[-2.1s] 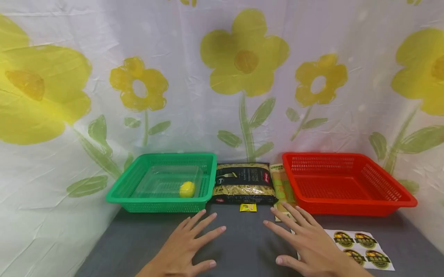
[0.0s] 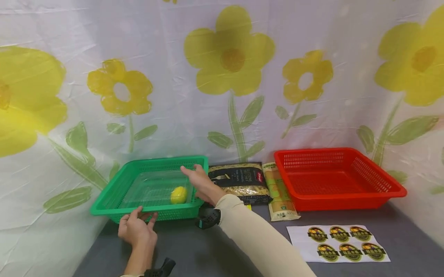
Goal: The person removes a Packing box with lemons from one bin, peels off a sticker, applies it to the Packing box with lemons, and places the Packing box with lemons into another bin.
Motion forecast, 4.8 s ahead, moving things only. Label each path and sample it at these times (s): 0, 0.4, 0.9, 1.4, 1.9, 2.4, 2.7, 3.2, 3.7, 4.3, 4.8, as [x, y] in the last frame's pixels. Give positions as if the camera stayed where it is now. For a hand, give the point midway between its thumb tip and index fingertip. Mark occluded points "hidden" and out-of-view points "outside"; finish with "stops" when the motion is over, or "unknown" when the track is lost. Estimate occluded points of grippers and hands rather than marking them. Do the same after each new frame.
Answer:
clear plastic box with a lemon: [159, 189] [159, 189] [158, 189] [158, 190] [154, 185] [158, 171] [168, 164] [187, 168] [211, 178] [237, 193] [244, 212]
right hand: [185, 165] [186, 171] [182, 180] [183, 178] [184, 171] [189, 160] [200, 154] [219, 156] [242, 164] [265, 179] [271, 199]

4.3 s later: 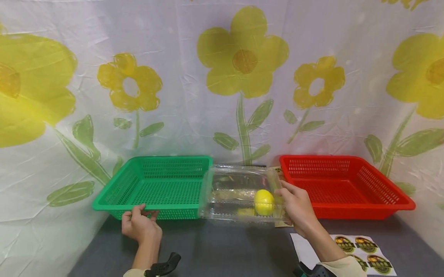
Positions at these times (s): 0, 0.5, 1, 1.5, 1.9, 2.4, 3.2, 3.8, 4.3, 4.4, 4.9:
clear plastic box with a lemon: [243, 195] [249, 215] [248, 226] [247, 230] stops
left hand: [136, 207] [136, 206] [136, 206] [135, 206] [134, 204] [135, 205] [186, 213] [204, 216] [207, 218] stops
right hand: [272, 183] [277, 203] [274, 211] [272, 213] [272, 214] [279, 212] [302, 227] [314, 229] [312, 236] stops

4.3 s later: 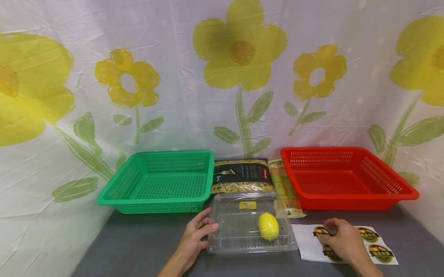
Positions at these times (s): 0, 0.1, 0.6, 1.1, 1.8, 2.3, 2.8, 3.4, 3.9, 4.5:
round fruit label sticker: [321, 233] [321, 233] [322, 232] [322, 232] [310, 218] [295, 211] [275, 206] [258, 207] [249, 211] [248, 213]
right hand: [313, 228] [313, 228] [313, 229] [315, 227] [304, 212] [288, 204] [269, 199] [253, 202] [245, 206] [244, 209]

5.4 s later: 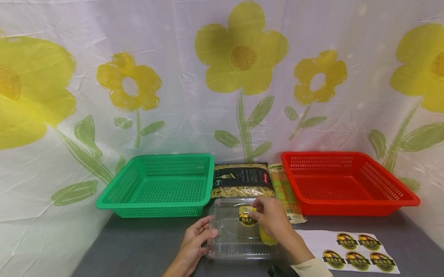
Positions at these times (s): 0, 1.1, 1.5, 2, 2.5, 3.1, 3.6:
clear plastic box with a lemon: [251, 228] [251, 228] [252, 228] [251, 229] [252, 230] [261, 223] [266, 216]
round fruit label sticker: [248, 218] [249, 217] [249, 218] [248, 218] [249, 219] [257, 211] [263, 204]
left hand: [210, 219] [211, 222] [211, 222] [209, 221] [210, 223] [218, 219] [223, 212]
right hand: [245, 210] [298, 188] [318, 187] [349, 193] [363, 203] [360, 201] [357, 201]

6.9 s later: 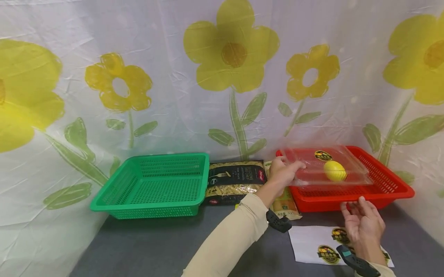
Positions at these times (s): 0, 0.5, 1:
round fruit label sticker: [323, 156] [327, 165] hidden
left hand: [292, 160] [300, 167] unknown

